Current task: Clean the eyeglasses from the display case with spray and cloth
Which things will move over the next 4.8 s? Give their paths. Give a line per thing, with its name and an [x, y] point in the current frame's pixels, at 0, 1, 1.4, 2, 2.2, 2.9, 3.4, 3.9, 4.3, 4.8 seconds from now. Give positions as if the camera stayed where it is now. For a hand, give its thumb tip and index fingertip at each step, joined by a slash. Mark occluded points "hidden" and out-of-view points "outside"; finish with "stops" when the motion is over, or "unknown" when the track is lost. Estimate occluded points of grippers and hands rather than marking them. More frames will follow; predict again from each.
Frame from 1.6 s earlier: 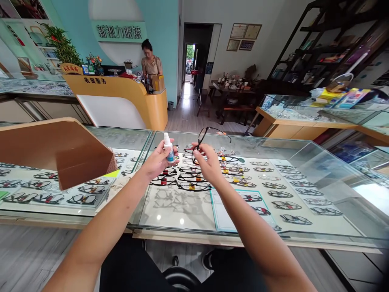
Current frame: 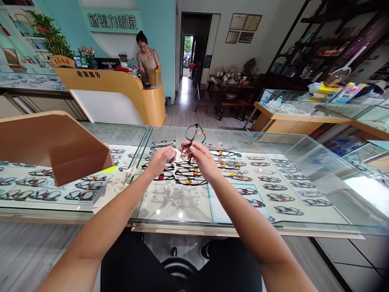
black-framed eyeglasses: [191, 142] [192, 143] [193, 141] [197, 140] [196, 139] [195, 141] [198, 139] [203, 136] [197, 142] [191, 146]
small white spray bottle with blue label: [172, 156] [159, 144] [145, 143] [127, 141] stops
beige cleaning cloth: [117, 183] [117, 183] [117, 183] [117, 180] [117, 179] [118, 176] [147, 166] [181, 153] [180, 156] [177, 159]
left hand: [175, 146]/[173, 161] [160, 135]/[163, 146] unknown
right hand: [188, 146]/[181, 147] [190, 146]/[182, 145] [193, 144]/[184, 142] [196, 142]/[189, 140] [196, 143]/[188, 141] [194, 144]/[186, 142] [197, 142]/[189, 140] [204, 138]/[195, 138] [197, 144]/[189, 145] [191, 150]/[183, 150]

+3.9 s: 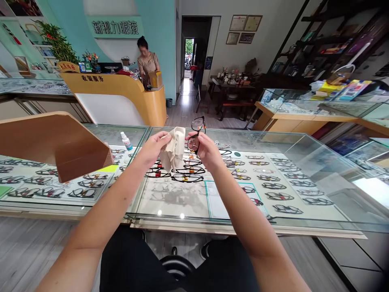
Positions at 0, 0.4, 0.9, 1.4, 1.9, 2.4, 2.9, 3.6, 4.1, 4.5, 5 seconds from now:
black-framed eyeglasses: [196, 134] [190, 139] [184, 143] [184, 142] [184, 142] [185, 141] [184, 143] [183, 145] [184, 143] [165, 132] [167, 133]
beige cleaning cloth: [173, 149] [173, 152] [172, 156] [175, 157] [175, 163] [176, 162] [180, 162] [177, 163] [179, 160] [163, 151] [164, 144]
left hand: [177, 136]/[172, 139] [173, 138]/[169, 144] [173, 140]/[173, 144] [175, 142]/[178, 146] [182, 147]/[174, 150] [185, 150]/[180, 154] [188, 159]/[183, 158] [184, 151]/[183, 155] [183, 151]/[181, 153] [162, 133]/[163, 141] [169, 137]/[166, 140]
right hand: [197, 136]/[189, 136] [190, 141]/[183, 142] [184, 146]/[178, 147] [182, 148]/[176, 147] [182, 147]/[176, 144] [183, 147]/[176, 144] [183, 147]/[175, 147] [181, 148]/[170, 152] [187, 144]/[180, 152] [222, 134]/[220, 138] [216, 140]/[218, 142]

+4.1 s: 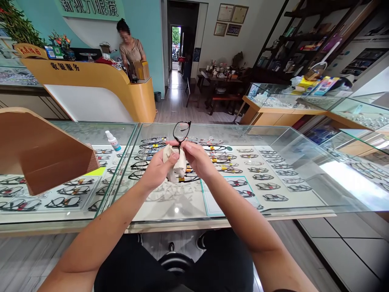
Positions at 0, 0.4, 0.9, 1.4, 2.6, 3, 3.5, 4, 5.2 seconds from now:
black-framed eyeglasses: [179, 143] [157, 131] [159, 132] [159, 130] [174, 139] [179, 143] [180, 147] [186, 146] [189, 145]
beige cleaning cloth: [175, 162] [157, 153] [157, 145] [159, 146] [169, 153] [175, 155] [178, 165] [182, 166] [183, 168]
left hand: [180, 152]/[177, 153] [155, 132]/[155, 141] [162, 137]/[158, 139] [163, 139]/[161, 138] [175, 148]/[172, 148] [182, 152]/[180, 149] [186, 153]/[181, 159] [191, 163]/[187, 156] [182, 152]/[185, 160]
right hand: [183, 144]/[176, 152] [215, 129]/[213, 134] [209, 136]/[211, 138] [251, 142]/[251, 145] [177, 152]/[189, 154] [183, 146]/[180, 150] [180, 149]/[179, 156] [184, 145]/[181, 150] [190, 143]/[183, 151]

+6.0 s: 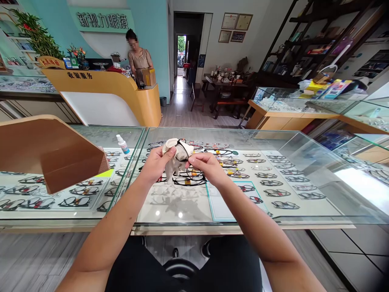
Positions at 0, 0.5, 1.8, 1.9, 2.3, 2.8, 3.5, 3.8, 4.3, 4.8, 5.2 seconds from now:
black-framed eyeglasses: [188, 161] [185, 166] [186, 161] [186, 160] [181, 166] [182, 166] [198, 166] [205, 147] [210, 146] [199, 165] [199, 166]
beige cleaning cloth: [175, 155] [174, 162] [176, 164] [177, 161] [172, 165] [171, 162] [184, 149] [187, 160] [168, 170] [172, 162] [173, 163]
left hand: [178, 147]/[177, 155] [183, 150]/[175, 158] [180, 148]/[176, 156] [184, 153]/[179, 153] [178, 147]/[172, 159] [175, 145]/[171, 159] [188, 167]/[197, 147] [182, 171]/[192, 157] [172, 152]/[170, 162] [191, 168]/[185, 143] [192, 171]/[185, 148]
right hand: [188, 159]/[185, 169] [183, 164]/[183, 175] [186, 158]/[183, 169] [187, 157]/[184, 168] [181, 162]/[179, 173] [182, 162]/[180, 172] [195, 152]/[195, 163] [208, 141]/[203, 153] [211, 143]/[207, 152] [198, 164]/[201, 172] [198, 163]/[201, 174]

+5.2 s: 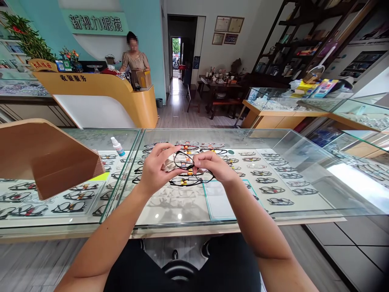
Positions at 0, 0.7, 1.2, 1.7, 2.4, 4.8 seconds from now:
black-framed eyeglasses: [193, 166] [189, 161] [183, 154] [180, 149] [180, 149] [173, 72]
beige cleaning cloth: [168, 164] [164, 161] [158, 158] [156, 156] [156, 156] [107, 110]
left hand: [187, 171]/[179, 148] [182, 165]/[172, 144] [179, 160]/[163, 141] [177, 156]/[160, 138] [176, 156]/[160, 138] [159, 98]/[102, 38]
right hand: [192, 163]/[196, 173] [239, 132]/[246, 133] [256, 143]/[258, 147] [253, 150]/[253, 150] [256, 155]/[260, 153] [207, 122]/[243, 54]

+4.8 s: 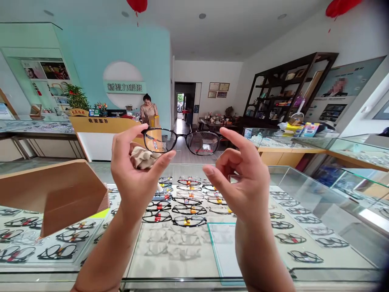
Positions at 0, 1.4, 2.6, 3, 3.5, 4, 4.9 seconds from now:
black-framed eyeglasses: [182, 139] [190, 138] [191, 141] [191, 141] [190, 140] [189, 137] [189, 137]
beige cleaning cloth: [142, 158] [160, 152] [163, 154] [163, 153] [162, 153] [161, 151] [159, 150]
left hand: [173, 151]/[148, 125] [182, 147]/[169, 136] [185, 148]/[171, 141] [184, 148]/[170, 140] [184, 148]/[171, 136] [181, 146]/[170, 135] [182, 146]/[166, 128]
right hand: [202, 167]/[219, 131] [204, 148]/[208, 134] [205, 150]/[206, 137] [203, 151]/[204, 140] [202, 152]/[204, 141] [203, 148]/[209, 133] [202, 150]/[209, 132]

